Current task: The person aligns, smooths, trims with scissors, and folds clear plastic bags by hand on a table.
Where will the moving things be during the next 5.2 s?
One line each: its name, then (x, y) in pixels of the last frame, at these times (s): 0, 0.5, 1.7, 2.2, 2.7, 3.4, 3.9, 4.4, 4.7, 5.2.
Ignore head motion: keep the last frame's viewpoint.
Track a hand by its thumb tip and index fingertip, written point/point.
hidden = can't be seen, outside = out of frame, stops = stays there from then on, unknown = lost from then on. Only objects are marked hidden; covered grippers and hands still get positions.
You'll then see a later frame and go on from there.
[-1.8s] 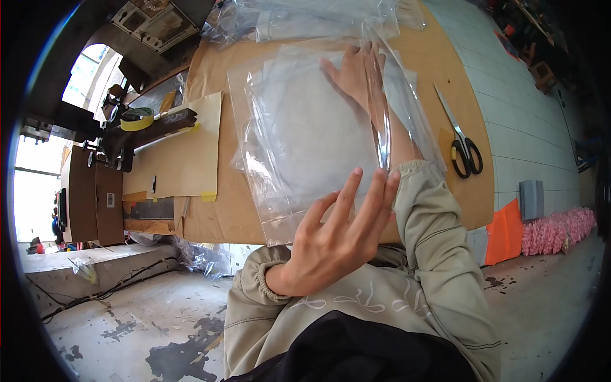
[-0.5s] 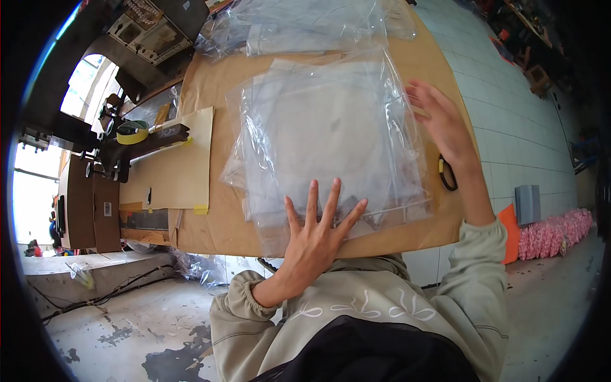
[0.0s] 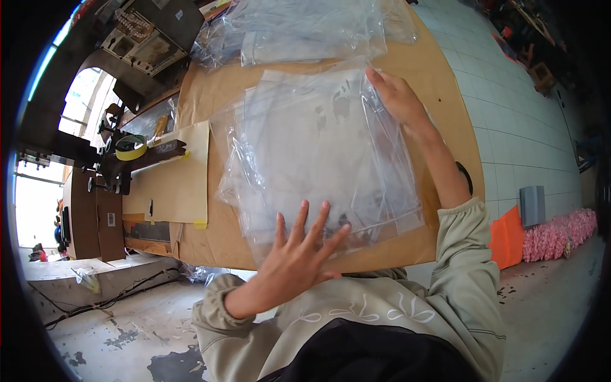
clear plastic bag: (315, 162) (301, 167) (321, 166) (315, 164) (318, 163) (319, 167) (322, 162) (327, 155) stops
left hand: (330, 264)/(346, 224) (218, 132)/(217, 133) (351, 70)/(354, 64) (346, 90)/(343, 89) (334, 108)/(334, 104) (356, 101)/(354, 91) (352, 88)/(343, 79) (344, 60)/(342, 63) (336, 61)/(347, 56) (353, 61)/(356, 68)
right hand: (367, 71)/(366, 76) (361, 88)/(363, 84) (361, 72)/(358, 88) (362, 66)/(359, 90) (361, 70)/(358, 93) (350, 82)/(343, 89) (360, 77)/(354, 83) (358, 85)/(352, 96) (359, 86)/(354, 95) (363, 89)/(361, 95)

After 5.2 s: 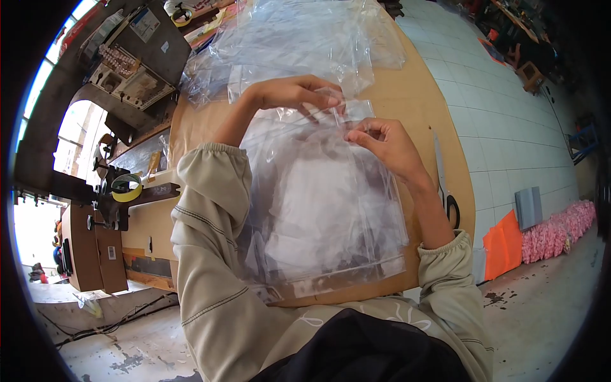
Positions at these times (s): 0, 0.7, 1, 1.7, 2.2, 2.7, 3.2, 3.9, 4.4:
clear plastic bag: (317, 199) (318, 201) (320, 203) (314, 191) (290, 215) (301, 219) (297, 205) (304, 206) (315, 214)
left hand: (339, 105)/(343, 109) (337, 105)/(334, 118) (340, 110)/(334, 118) (321, 81)/(308, 59) (299, 292)/(291, 254) (293, 177)/(272, 136) (294, 177)/(279, 138) (292, 173)/(281, 136) (293, 167)/(283, 132)
right hand: (350, 133)/(348, 137) (356, 114)/(345, 120) (356, 119)/(361, 112) (376, 163)/(381, 133) (357, 238)/(354, 196) (311, 170)/(309, 126) (312, 168)/(312, 127) (335, 144)/(341, 116) (348, 131)/(341, 117)

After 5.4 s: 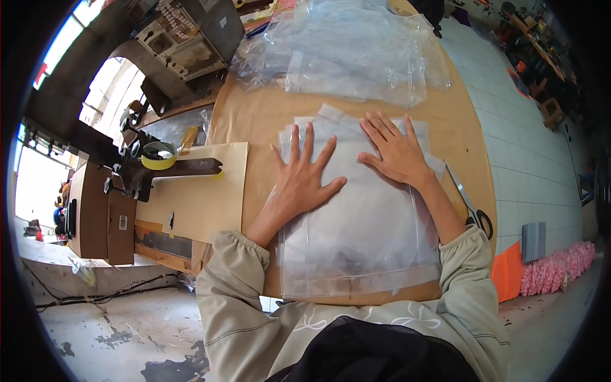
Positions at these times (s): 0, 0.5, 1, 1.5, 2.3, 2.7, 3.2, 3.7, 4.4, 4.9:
clear plastic bag: (358, 210) (357, 171) (368, 46) (364, 46) (350, 66) stops
clear plastic bag: hidden (351, 195) (351, 195) (351, 195) (353, 193) (351, 192) (379, 182) (369, 208) (373, 200) (380, 201)
left hand: (342, 182)/(333, 139) (265, 127)/(270, 113) (246, 127)/(263, 124) (259, 128)/(269, 124) (312, 162)/(297, 143) (297, 147)/(290, 144) (285, 131)/(279, 97) (381, 314)/(389, 273) (395, 313)/(392, 273) (379, 292)/(392, 277)
right hand: (360, 158)/(366, 121) (388, 102)/(392, 101) (411, 43)/(424, 42) (381, 89)/(370, 55) (395, 77)/(382, 62) (382, 113)/(380, 90) (455, 167)/(453, 167) (432, 259)/(437, 267) (412, 294)/(406, 287) (394, 295)/(384, 282)

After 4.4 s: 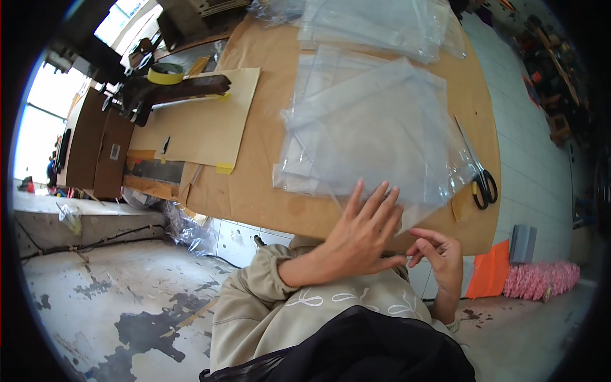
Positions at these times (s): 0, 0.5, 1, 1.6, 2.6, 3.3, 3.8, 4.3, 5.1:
clear plastic bag: (380, 143) (388, 141) (394, 138) (379, 129) (379, 131) (383, 128) (381, 135) (375, 134) (380, 141)
left hand: (401, 256)/(400, 208) (387, 224)/(403, 206) (419, 191)/(436, 176) (340, 193)/(339, 153) (308, 83)/(308, 71) (302, 64)/(307, 59) (301, 62)/(309, 59) (300, 77)/(305, 67) (310, 94)/(296, 67)
right hand: (419, 239)/(412, 231) (401, 234)/(392, 216) (340, 133)/(328, 115) (311, 77)/(310, 52) (316, 68)/(313, 50) (316, 85)/(325, 56) (321, 84)/(313, 59) (335, 81)/(326, 57) (319, 229)/(309, 178)

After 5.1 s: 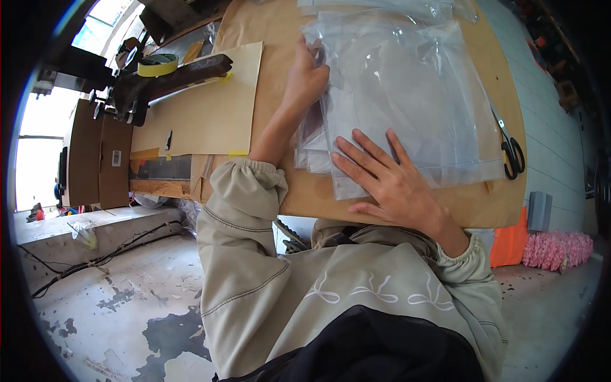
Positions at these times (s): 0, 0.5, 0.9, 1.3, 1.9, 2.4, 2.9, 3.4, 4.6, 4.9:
clear plastic bag: (406, 110) (400, 104) (400, 100) (400, 101) (408, 107) (411, 97) (414, 90) (419, 89) (446, 100) (427, 103)
left hand: (324, 63)/(304, 36) (324, 37)/(319, 45) (330, 50)/(317, 38) (326, 55)/(322, 42) (422, 104)/(439, 61) (481, 175)/(492, 157) (504, 156)/(501, 140) (510, 137)/(511, 130) (532, 204)/(527, 184) (513, 162)/(506, 145)
right hand: (352, 212)/(337, 157) (367, 217)/(349, 167) (330, 38)/(318, 14) (338, 45)/(323, 19) (514, 174)/(509, 170) (494, 209)/(490, 200) (501, 172)/(503, 160) (502, 173)/(503, 153) (400, 84)/(404, 56) (399, 95)/(398, 77)

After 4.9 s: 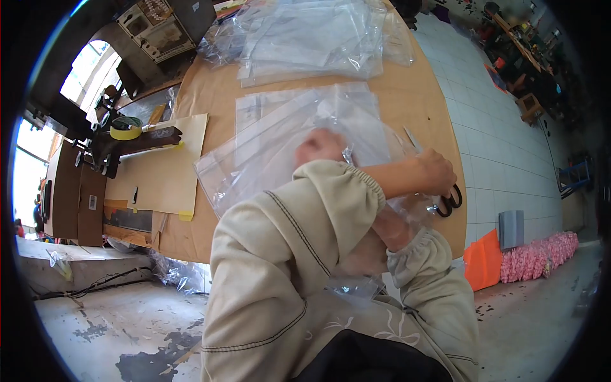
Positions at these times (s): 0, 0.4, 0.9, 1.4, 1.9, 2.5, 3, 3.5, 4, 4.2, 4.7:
clear plastic bag: (344, 160) (343, 164) (339, 161) (337, 163) (335, 164) (333, 170) (304, 178) (274, 192) (301, 130) (305, 143) (360, 136)
left hand: (446, 199)/(438, 184) (450, 199)/(445, 188) (449, 202)/(441, 189) (445, 204)/(438, 192) (444, 203)/(440, 192) (441, 213)/(435, 201) (407, 238)/(393, 230) (321, 312)/(323, 306) (327, 270)/(320, 253) (328, 155)/(265, 95) (404, 164)/(377, 170)
right hand: (311, 159)/(314, 141) (307, 151)/(313, 117) (315, 131)/(341, 96) (301, 141)/(305, 114) (306, 134)/(319, 89) (314, 134)/(308, 100) (310, 245)/(303, 212) (361, 147)/(358, 130) (417, 40)/(413, 27) (420, 70)/(420, 55) (459, 210)/(470, 206)

